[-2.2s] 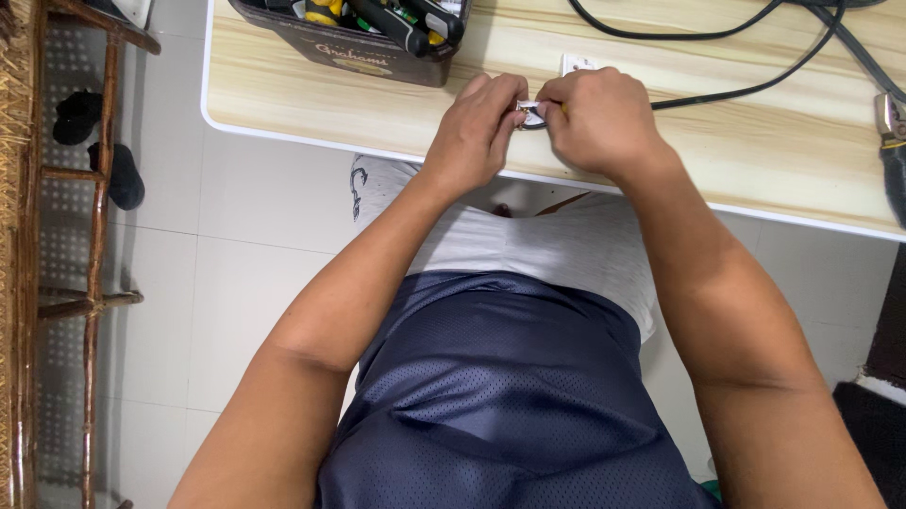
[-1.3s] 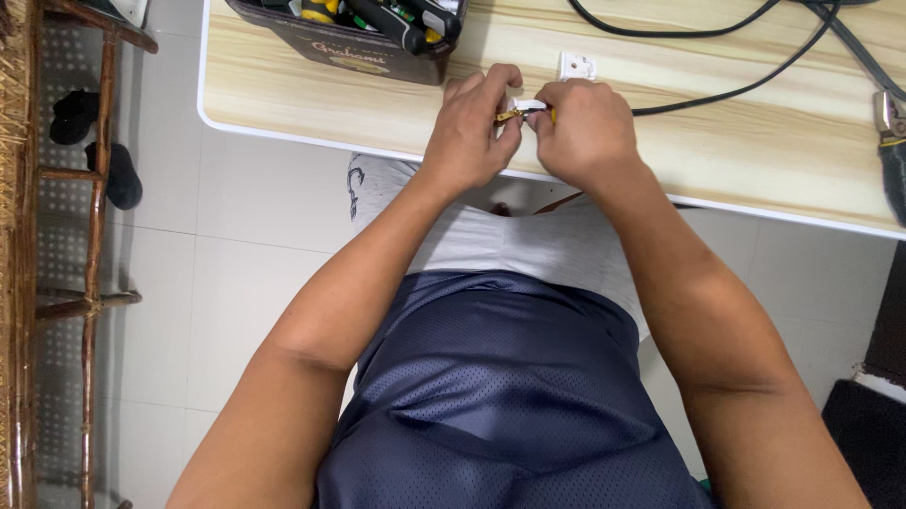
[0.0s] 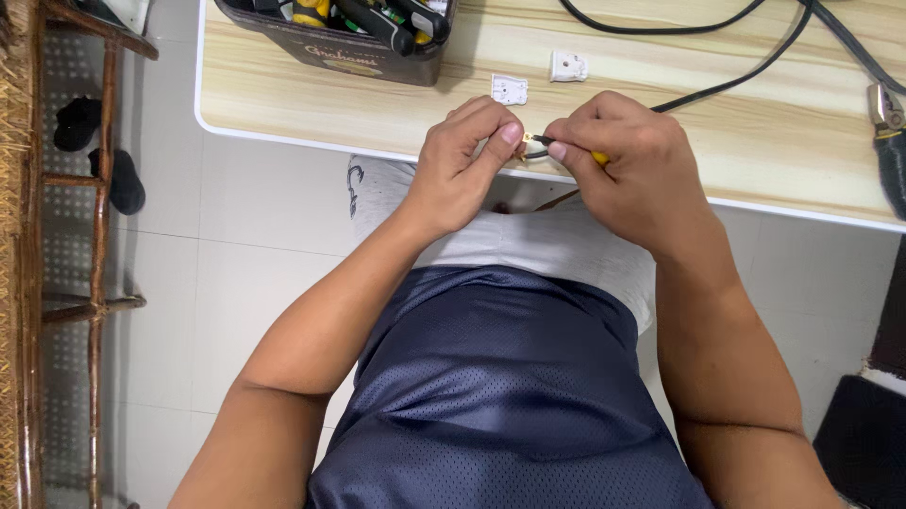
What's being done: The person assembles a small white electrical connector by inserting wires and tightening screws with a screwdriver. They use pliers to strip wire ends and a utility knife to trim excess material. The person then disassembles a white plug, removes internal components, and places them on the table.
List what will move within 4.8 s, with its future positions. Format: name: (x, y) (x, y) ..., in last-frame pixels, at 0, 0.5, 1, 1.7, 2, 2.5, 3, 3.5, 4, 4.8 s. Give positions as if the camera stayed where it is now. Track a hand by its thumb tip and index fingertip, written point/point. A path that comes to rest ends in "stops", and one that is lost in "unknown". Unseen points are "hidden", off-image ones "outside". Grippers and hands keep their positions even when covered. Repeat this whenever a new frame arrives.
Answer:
black power cord with brass prongs: (729, 85) (731, 86) (737, 90) (742, 74) (740, 70) (747, 77) stops
left hand: (519, 127)/(515, 147) (530, 140)/(527, 138) (516, 123)/(534, 132) (529, 144)/(529, 140) (531, 152)/(530, 144) (521, 156)/(536, 134) (525, 150)/(538, 125) (528, 146)/(524, 137) (528, 133)/(525, 148) (539, 145)/(538, 120)
right hand: (553, 144)/(548, 135) (561, 147)/(554, 139) (560, 147)/(557, 142) (571, 139)/(569, 138) (568, 141)/(566, 142) (573, 141)/(569, 141) stops

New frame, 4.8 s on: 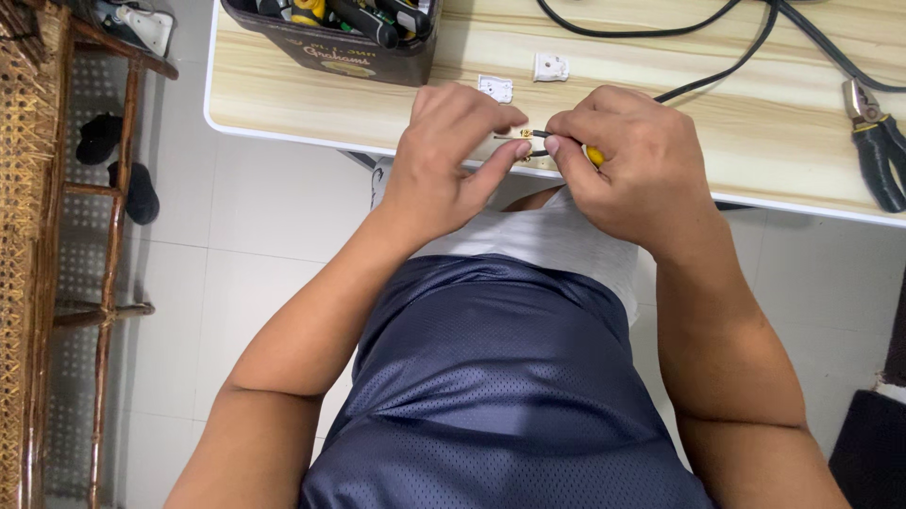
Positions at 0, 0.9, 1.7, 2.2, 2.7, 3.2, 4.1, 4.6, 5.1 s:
black power cord with brass prongs: (725, 73) (734, 84) (729, 99) (723, 117) (717, 102) (726, 97) (725, 89) (755, 67) (710, 89)
yellow and black screwdriver: (596, 156) (592, 146) (579, 162) (555, 137) (572, 133) (688, 168) (775, 118) (778, 111) (778, 111)
left hand: (522, 145)/(520, 120) (509, 144)/(517, 147) (522, 162)/(523, 161) (491, 126)/(483, 96) (477, 117)/(476, 88) (493, 135)/(481, 101) (502, 144)/(484, 101) (468, 127)/(476, 94) (471, 105)/(477, 84)
right hand: (554, 137)/(557, 139) (553, 132)/(553, 127) (543, 150)/(544, 146) (532, 138)/(537, 135) (542, 140)/(550, 118) (584, 138)/(580, 125) (655, 136)/(691, 102) (659, 89)/(664, 80) (512, 110)/(515, 81)

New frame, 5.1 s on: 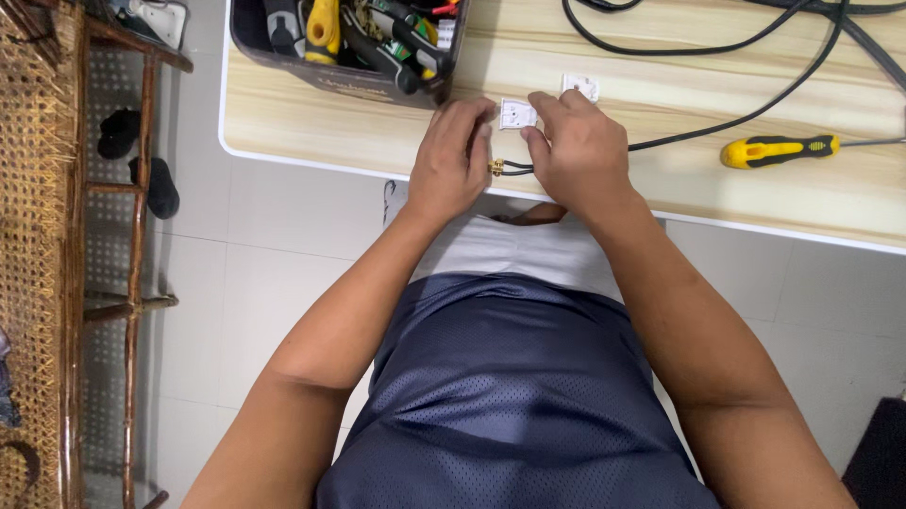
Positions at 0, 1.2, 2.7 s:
black power cord with brass prongs: (736, 122) (748, 124) (767, 104)
white plug casing half: (518, 115) (525, 113) (535, 133)
left hand: (484, 128)/(490, 107) (507, 154)/(502, 145) (513, 122)/(513, 118)
right hand: (527, 132)/(530, 102) (546, 152)/(547, 148) (555, 118)/(547, 117)

